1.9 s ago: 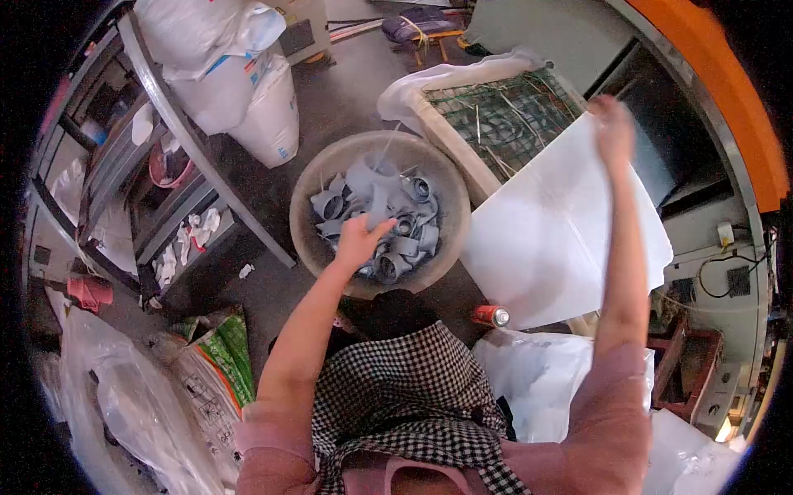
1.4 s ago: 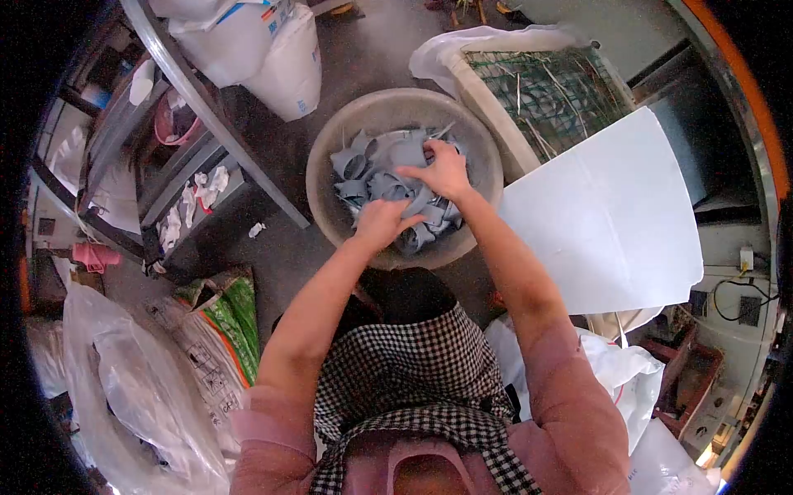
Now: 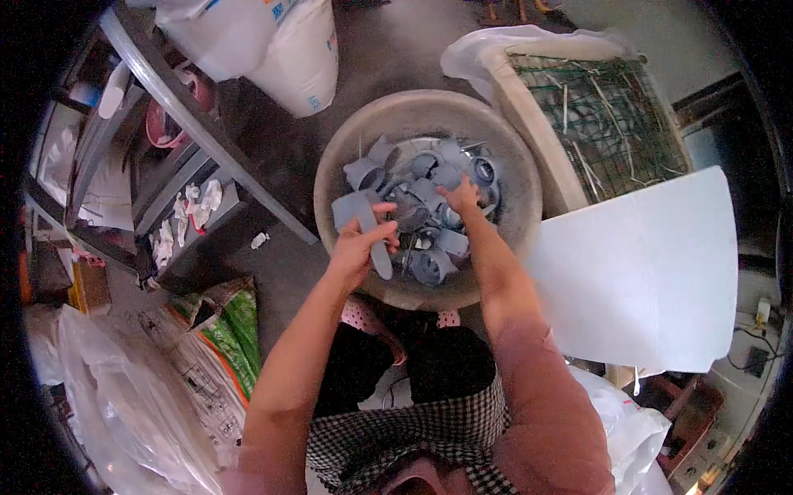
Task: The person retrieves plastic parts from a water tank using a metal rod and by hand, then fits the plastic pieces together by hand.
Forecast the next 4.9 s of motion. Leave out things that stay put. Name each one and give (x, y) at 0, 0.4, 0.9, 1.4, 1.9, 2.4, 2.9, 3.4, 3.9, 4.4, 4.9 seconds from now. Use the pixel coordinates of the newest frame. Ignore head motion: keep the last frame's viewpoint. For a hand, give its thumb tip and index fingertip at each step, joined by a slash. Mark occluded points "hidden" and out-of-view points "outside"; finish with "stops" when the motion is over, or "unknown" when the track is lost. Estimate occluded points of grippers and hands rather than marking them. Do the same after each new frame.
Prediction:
bunch of gray plastic handles: (363, 219) (357, 180) (383, 195) (355, 190) (406, 232) (426, 236) (424, 217) (431, 210) (404, 217) (409, 210) (324, 217)
gray plastic ring handle: hidden hidden hidden (460, 223) (468, 190) (484, 191) (481, 193) (497, 201) (571, 208) (777, 264) hidden
left hand: (393, 223)/(393, 210) (389, 200)/(378, 178) (374, 197)/(384, 201) (371, 187)/(376, 204) (450, 264)/(450, 268) (476, 304)/(470, 287) (466, 287)/(463, 271) (476, 273)/(463, 263) (429, 244)/(428, 213) (420, 224)/(417, 244) (354, 207)/(364, 210)
right hand: (435, 193)/(468, 175) (439, 213)/(450, 177) (439, 229)/(446, 186) (480, 241)/(476, 209) (475, 251)/(496, 211) (469, 255)/(469, 214) (461, 253)/(452, 211) (482, 250)/(497, 211) (560, 226)/(592, 206) (767, 262)/(763, 265) (638, 177)/(653, 163)

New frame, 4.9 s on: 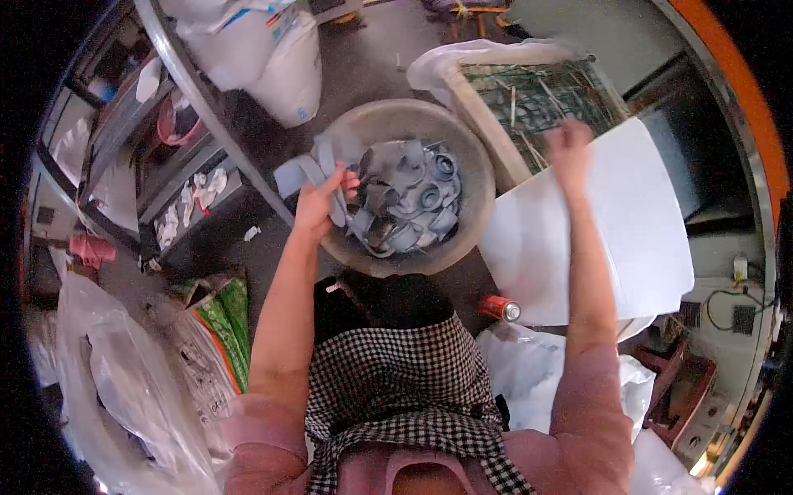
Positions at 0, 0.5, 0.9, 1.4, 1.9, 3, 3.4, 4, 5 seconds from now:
bunch of gray plastic handles: (317, 170) (300, 161) (350, 154) (354, 149) (366, 159) (372, 160) (352, 176) (157, 347) hidden
gray plastic ring handle: hidden (397, 232) (403, 197) (418, 196) (422, 201) (426, 200) (424, 164) (512, 226) hidden
left hand: (338, 161)/(344, 166) (326, 171)/(326, 181) (360, 199)/(351, 170) (373, 196)/(362, 180) (380, 211)/(372, 188) (389, 207)/(379, 184) (385, 176)/(382, 176) (207, 367)/(208, 360) (265, 286)/(260, 272)
right hand: (553, 134)/(565, 122) (406, 246)/(395, 226) (422, 194)/(397, 174) (422, 191)/(420, 185) (424, 198)/(423, 175) (433, 190)/(433, 170) (395, 184)/(394, 181) (484, 240)/(488, 227) (717, 163)/(716, 176)

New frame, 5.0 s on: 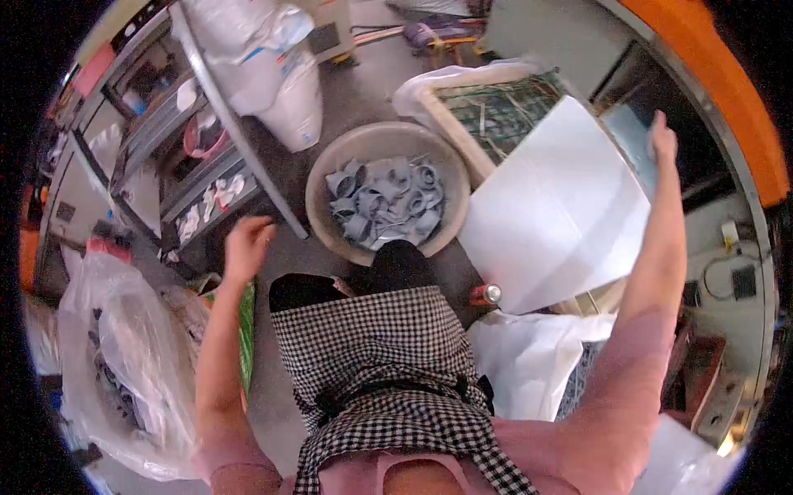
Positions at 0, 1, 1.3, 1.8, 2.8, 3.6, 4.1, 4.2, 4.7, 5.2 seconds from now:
bunch of gray plastic handles: hidden (371, 198) (375, 204) (382, 179) (327, 171) (320, 163) (172, 222) (177, 229) (167, 269) (162, 285)
left hand: (270, 229)/(267, 221) (369, 223)/(368, 217) (376, 221)/(374, 219) (373, 195)/(377, 190) (330, 170)/(332, 175) (341, 171)/(337, 169) (187, 236)/(186, 232) (187, 244)/(184, 236) (186, 296)/(179, 278) (176, 318)/(168, 289)
right hand: (653, 111)/(662, 128) (422, 228)/(414, 209) (422, 208)/(409, 187) (409, 167)/(408, 169) (426, 191)/(424, 197) (349, 196)/(348, 174) (359, 207)/(360, 195) (291, 216)/(288, 197) (171, 291)/(166, 268) (160, 320)/(161, 293)

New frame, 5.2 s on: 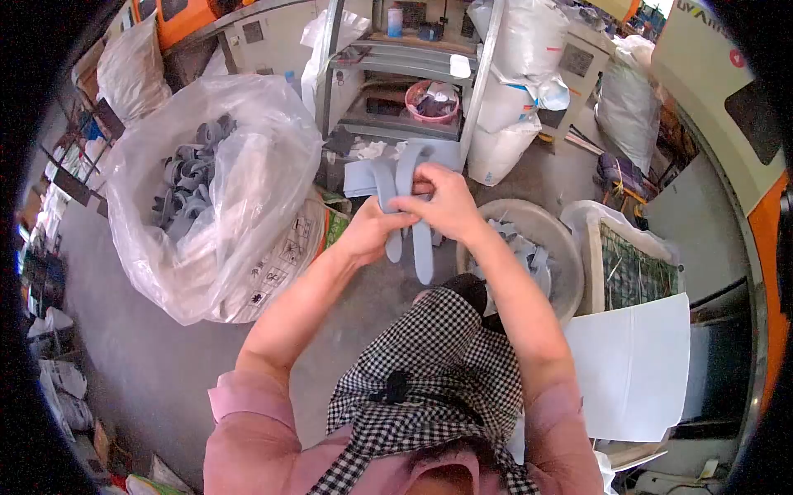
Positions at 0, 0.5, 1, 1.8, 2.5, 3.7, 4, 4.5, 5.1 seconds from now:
white foam board: (626, 369) (626, 369) (626, 369) (620, 373) (590, 363) (610, 358) (604, 359) stops
long metal rod: hidden hidden hidden hidden (596, 419) (623, 494) (631, 456) (636, 493) (632, 442)
bunch of gray plastic handles: (400, 177) (384, 178) hidden hidden hidden hidden hidden hidden hidden
gray plastic ring handle: hidden hidden hidden hidden (687, 407) (673, 426) (668, 407) (681, 401) (667, 376)
left hand: (418, 215)/(427, 189) (394, 199)/(402, 178) (173, 88)/(172, 91) (656, 366)/(681, 361) (652, 385)/(657, 384) (651, 388)/(658, 390) (645, 385)/(654, 387) (643, 387)/(649, 389) (645, 380)/(652, 382)
right hand: (395, 199)/(409, 183) (444, 140)/(427, 148) (611, 271)/(619, 254) (677, 412)/(672, 416) (587, 444)/(588, 445) outside (630, 467)/(625, 472) outside (630, 449)/(630, 450)

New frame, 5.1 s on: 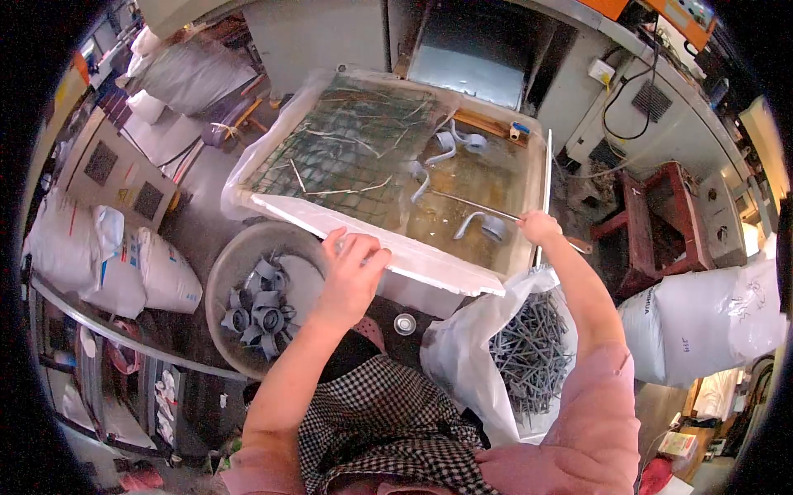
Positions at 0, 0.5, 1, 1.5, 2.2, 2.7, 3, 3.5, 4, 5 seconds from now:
white foam board: (378, 246) (386, 249) (390, 242) (389, 245) (387, 252) (377, 256) (378, 256) (376, 259) (372, 253) (360, 242)
long metal rod: (511, 217) (570, 222) (547, 206) (567, 204) (648, 257) (631, 261) (622, 258) (627, 261) (569, 243) (500, 205)
gray plastic ring handle: (489, 228) (489, 228) (489, 228) (489, 228) (489, 228) (497, 228) (498, 217) (500, 214) (465, 188) hidden
right hand: (520, 224)/(522, 219) (608, 242)/(609, 235) (561, 215)/(562, 212) (610, 220)/(608, 213) (695, 262)/(697, 262) (680, 266)/(678, 269) (661, 271)/(660, 267) (663, 270)/(668, 272) (596, 258)/(597, 254) (539, 216)/(540, 212)

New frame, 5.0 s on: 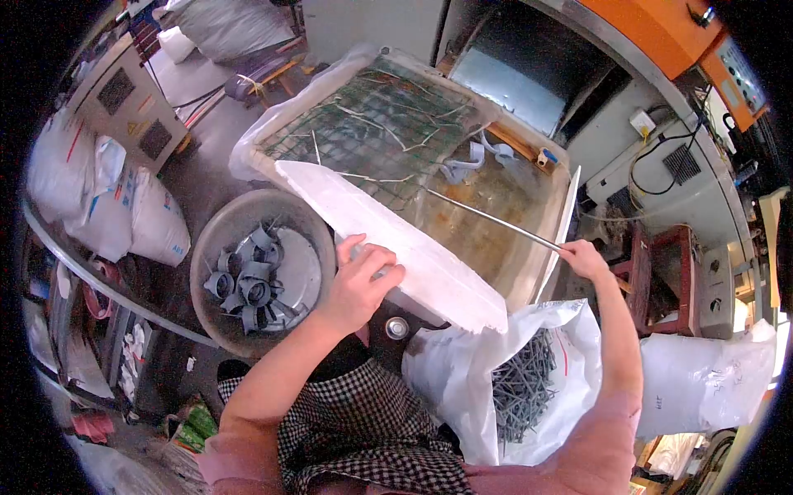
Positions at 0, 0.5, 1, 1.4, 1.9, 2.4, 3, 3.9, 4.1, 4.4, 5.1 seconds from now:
white foam board: (392, 246) (397, 245) (408, 256) (406, 250) (397, 239) (403, 251) (394, 242) (398, 243) (393, 236) (401, 233) (409, 234)
long metal rod: (524, 233) (497, 231) (576, 257) (563, 244) (505, 217) (557, 253) (520, 226) (514, 225) (491, 209) (513, 218) (534, 214)
gray plastic ring handle: (456, 171) (456, 171) (456, 171) (471, 167) (454, 166) (471, 167) (457, 157) (470, 134) (464, 130) (472, 127) hidden
left hand: (391, 281)/(398, 275) (393, 279)/(399, 273) (402, 282)/(409, 277) (400, 279)/(406, 274) (389, 270)/(394, 264) (394, 279)/(400, 272) (389, 276)/(394, 270) (394, 280)/(402, 272) (391, 274)/(397, 266) (398, 271)/(405, 263) (404, 266)/(411, 260)
right hand: (560, 253)/(561, 248) (505, 240)/(505, 237) (611, 284)/(610, 279) (579, 261)/(581, 259) (510, 223)/(512, 225) (578, 272)/(579, 267) (530, 242)/(531, 241) (529, 241)/(531, 239) (493, 215)/(495, 214) (526, 232)/(527, 230) (542, 229)/(544, 233)

